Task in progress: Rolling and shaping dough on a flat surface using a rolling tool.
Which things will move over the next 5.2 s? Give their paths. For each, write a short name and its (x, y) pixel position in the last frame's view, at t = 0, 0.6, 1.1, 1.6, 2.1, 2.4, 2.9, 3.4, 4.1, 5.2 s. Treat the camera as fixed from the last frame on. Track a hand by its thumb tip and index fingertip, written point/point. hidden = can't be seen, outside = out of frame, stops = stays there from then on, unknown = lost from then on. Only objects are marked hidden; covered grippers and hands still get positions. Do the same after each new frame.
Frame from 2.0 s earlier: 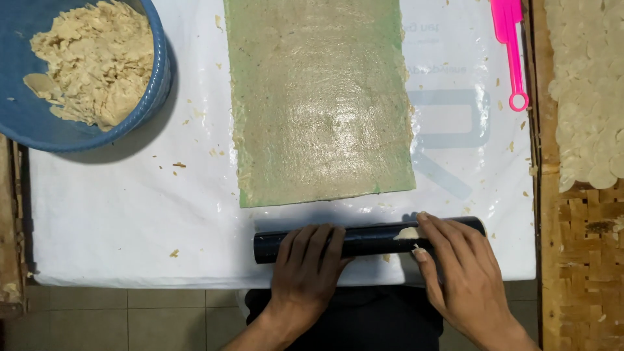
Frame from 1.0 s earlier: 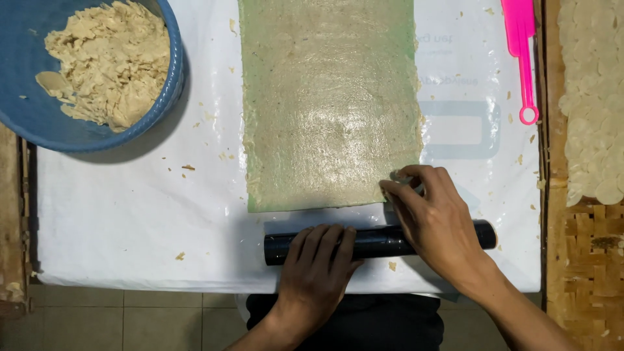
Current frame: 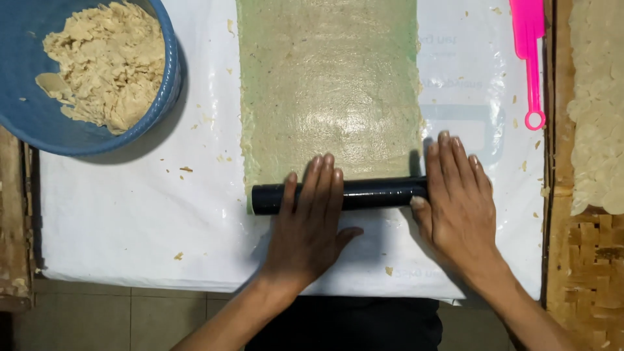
black rolling pin: (369, 194) (372, 247) (375, 257) (372, 258) (378, 261) (378, 257) stops
small dough scrap: hidden hidden hidden hidden hidden hidden (429, 137) (424, 157) (425, 90) (411, 147)
left hand: (364, 230)/(338, 171) (356, 263)/(351, 240) (355, 265)/(356, 248) (350, 272)/(355, 250) (358, 271)/(357, 253) (361, 266)/(359, 249) (358, 265)/(359, 248) (356, 263)/(360, 248) (361, 265)/(360, 247) (362, 265)/(358, 246)
right hand: (413, 195)/(434, 144) (431, 256)/(437, 233) (412, 217)/(391, 207) (368, 223)/(351, 217) (392, 168)/(384, 153) (444, 142)/(429, 114) (451, 158)/(441, 130) (433, 175)/(432, 156) (435, 98)/(434, 87) (412, 151)/(426, 136)

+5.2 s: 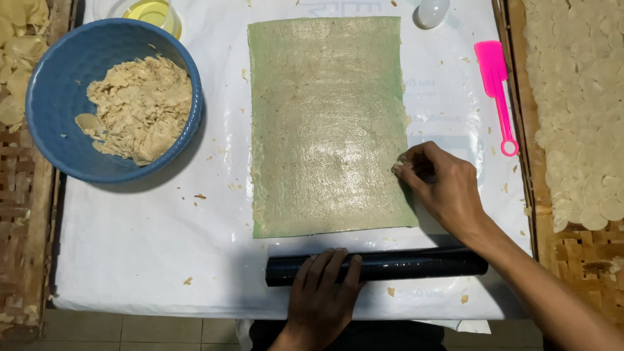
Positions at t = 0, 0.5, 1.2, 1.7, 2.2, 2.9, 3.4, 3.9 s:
black rolling pin: (377, 266) (377, 258) (354, 165) (360, 186) (359, 196) (356, 189) (347, 157) (333, 93)
left hand: (362, 277)/(357, 255) (359, 267)/(356, 240) (357, 171)/(333, 133) (361, 226)/(345, 175) (355, 207)/(343, 180) (344, 232)/(329, 193) (326, 166)/(322, 140) (328, 51)/(303, 20)
right hand: (399, 170)/(409, 157) (420, 179)/(406, 161) (408, 125)/(406, 87) (412, 186)/(428, 135) (401, 168)/(403, 130) (369, 213)/(366, 159) (401, 176)/(404, 134) (373, 53)/(379, 23)

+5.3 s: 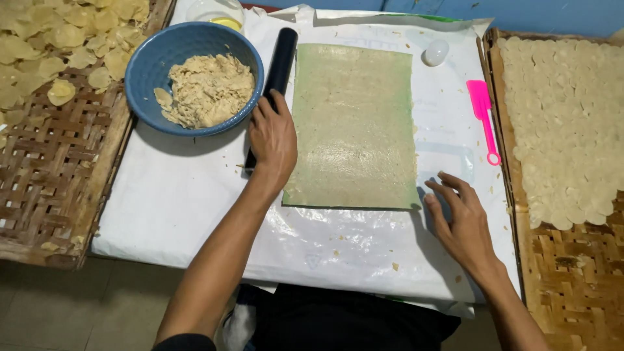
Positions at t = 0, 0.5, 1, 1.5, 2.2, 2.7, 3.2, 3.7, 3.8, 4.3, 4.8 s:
black rolling pin: (272, 98) (269, 72) stops
left hand: (273, 111)/(270, 92) (296, 104)/(291, 81) (296, 98)/(287, 74) (294, 95)/(283, 73) (293, 95)/(281, 73) (292, 96)/(281, 74) (289, 97)/(277, 74) (287, 95)/(271, 73) (283, 94)/(268, 71) (286, 103)/(273, 82) (296, 119)/(287, 97)
right hand: (429, 196)/(428, 183) (424, 152)/(412, 128) (426, 137)/(421, 112) (438, 168)/(420, 148) (437, 183)/(422, 164) (437, 187)/(426, 176) (418, 130)/(431, 136) (252, 73)/(264, 77) (230, 73)/(239, 78) (215, 87)/(218, 86) (219, 97)/(211, 77)

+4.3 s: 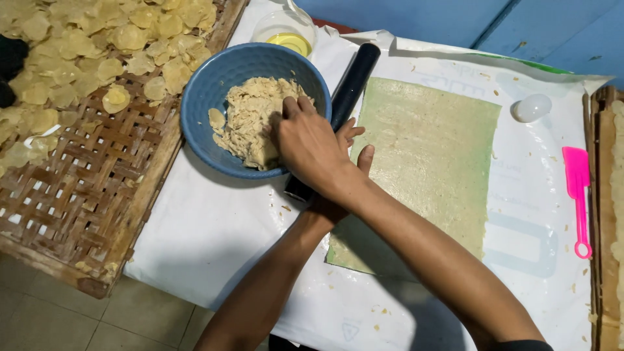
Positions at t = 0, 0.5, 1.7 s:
left hand: (343, 150)/(333, 127) (351, 167)/(344, 144) (368, 173)/(353, 139)
right hand: (275, 128)/(277, 126) (275, 136)/(271, 116) (407, 95)/(417, 61)

